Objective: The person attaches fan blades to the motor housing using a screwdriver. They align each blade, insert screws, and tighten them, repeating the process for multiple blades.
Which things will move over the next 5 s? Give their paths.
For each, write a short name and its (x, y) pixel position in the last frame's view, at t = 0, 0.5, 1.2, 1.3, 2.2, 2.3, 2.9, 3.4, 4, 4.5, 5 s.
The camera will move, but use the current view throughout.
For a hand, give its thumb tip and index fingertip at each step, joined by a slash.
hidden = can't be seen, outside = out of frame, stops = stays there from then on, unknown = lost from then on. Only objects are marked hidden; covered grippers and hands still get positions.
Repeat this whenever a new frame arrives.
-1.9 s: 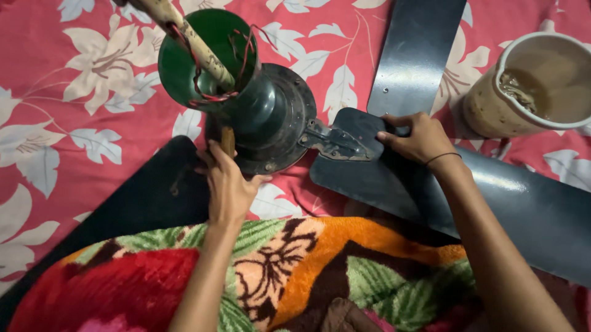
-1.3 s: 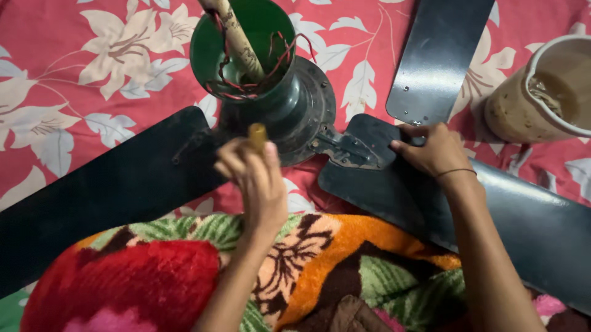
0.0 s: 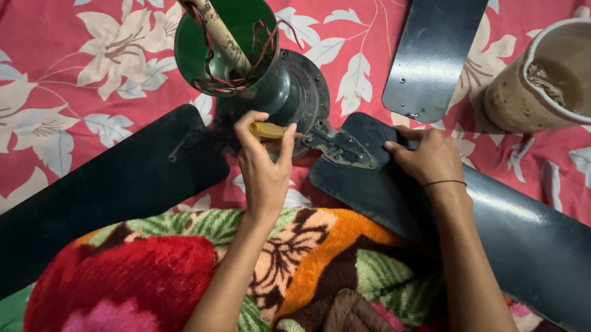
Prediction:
yellow-handled screwdriver: (275, 132) (276, 134) (277, 131) (278, 133) (297, 129) (299, 130) (293, 127) (289, 127) (284, 127) (291, 133) (298, 133)
left hand: (293, 130)/(265, 115) (293, 129)/(266, 120) (288, 128)/(272, 114) (285, 133)/(278, 119) (301, 110)/(283, 110) (303, 122)/(291, 117) (279, 99)/(286, 100) (284, 87)/(300, 112) (283, 106)/(265, 119) (298, 121)/(276, 115) (298, 127)/(278, 128)
right hand: (387, 147)/(402, 128) (387, 147)/(401, 129) (385, 147)/(401, 131) (386, 147)/(401, 130) (379, 144)/(394, 128) (379, 145)/(393, 127) (376, 144)/(393, 127) (379, 143)/(394, 126) (376, 141)/(392, 125) stops

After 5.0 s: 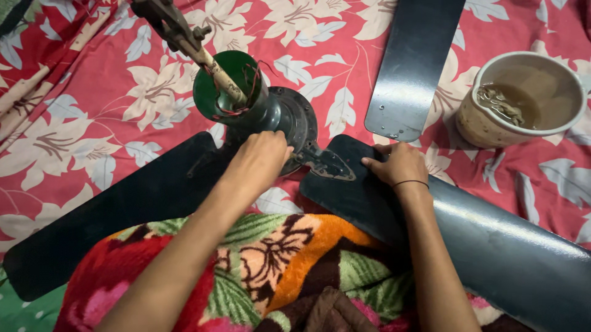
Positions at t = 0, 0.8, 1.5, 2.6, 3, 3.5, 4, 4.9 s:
left hand: (292, 149)/(276, 151) (261, 112)/(284, 136) (290, 139)/(281, 138) (285, 139)/(280, 155) (290, 153)/(285, 153) (295, 150)/(279, 154) (290, 153)/(289, 154) (290, 148)/(285, 146)

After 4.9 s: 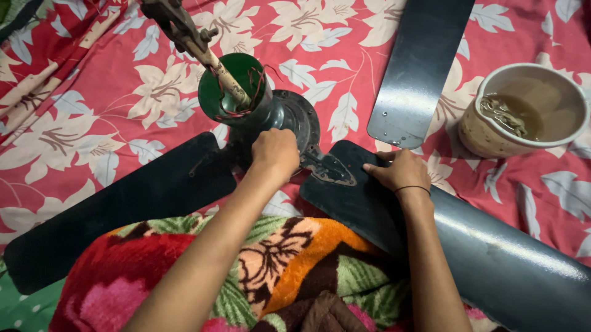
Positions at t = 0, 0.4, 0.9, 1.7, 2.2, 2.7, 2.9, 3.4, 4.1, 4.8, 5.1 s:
yellow-handled screwdriver: hidden hidden hidden hidden hidden hidden hidden (282, 169) (264, 156) (264, 159) (271, 158)
left hand: (293, 151)/(288, 149) (298, 161)/(299, 165) (292, 160)/(292, 160) (282, 171)/(286, 173) (294, 162)/(288, 161) (285, 177)/(283, 181) (281, 176)/(280, 179) (280, 168)/(282, 154) (272, 150)/(259, 150) (272, 149)/(243, 149) (280, 151)/(265, 147)

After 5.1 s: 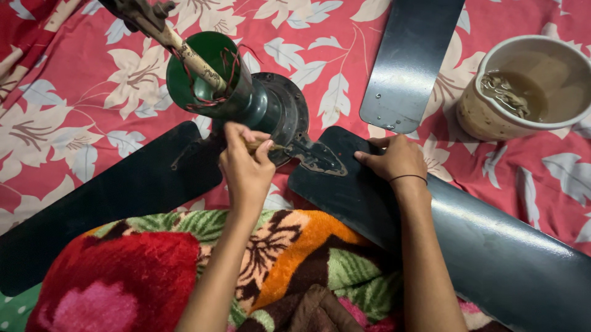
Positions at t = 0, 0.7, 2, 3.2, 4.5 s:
yellow-handled screwdriver: (257, 147) (257, 147) (275, 138) (273, 141) (278, 147)
left hand: (267, 138)/(250, 134) (269, 136)/(248, 137) (276, 130)/(265, 132) (273, 131)/(265, 142) (274, 144)/(261, 146)

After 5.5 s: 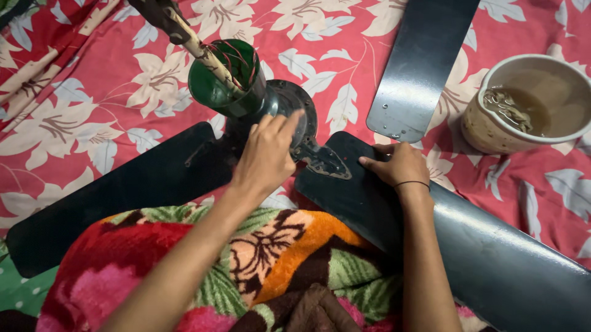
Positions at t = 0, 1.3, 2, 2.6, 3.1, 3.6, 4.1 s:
yellow-handled screwdriver: hidden (282, 157) (296, 153) (291, 153) (287, 153) stops
dark fan blade with metal bracket: (459, 237) (458, 246) stops
left hand: (283, 149)/(297, 115) (239, 124)/(251, 154) (298, 126)/(279, 147) (292, 121)/(286, 144) (258, 119)/(261, 145) stops

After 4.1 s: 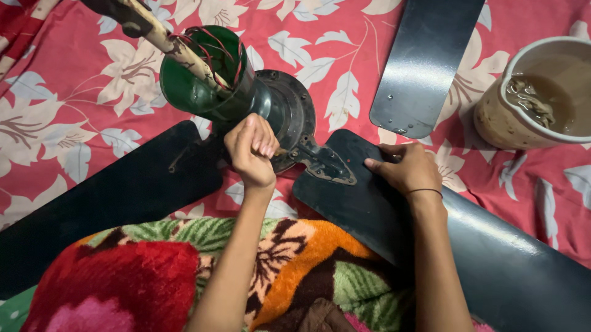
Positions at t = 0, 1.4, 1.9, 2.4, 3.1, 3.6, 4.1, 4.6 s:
yellow-handled screwdriver: (280, 151) hidden hidden hidden (516, 230) (516, 230) (516, 230) hidden
dark fan blade with metal bracket: (466, 245) (461, 256) (472, 242) (443, 236) (416, 268) (416, 268) (434, 265) (471, 282)
small metal screw: hidden hidden hidden hidden (536, 258) (571, 254) outside (514, 216)
left hand: (247, 117)/(253, 145) (302, 119)/(269, 139) (403, 191)/(390, 185) (455, 165)/(466, 154) (491, 227)/(504, 224) (498, 222)/(507, 214) (446, 211)/(453, 202) (309, 217)/(334, 177)
right hand: (367, 166)/(386, 147) (368, 169)/(385, 151) (392, 161)/(414, 137) outside (571, 299)/(562, 306) (491, 254)/(497, 242) (587, 245)/(575, 226) (394, 193)/(382, 178)

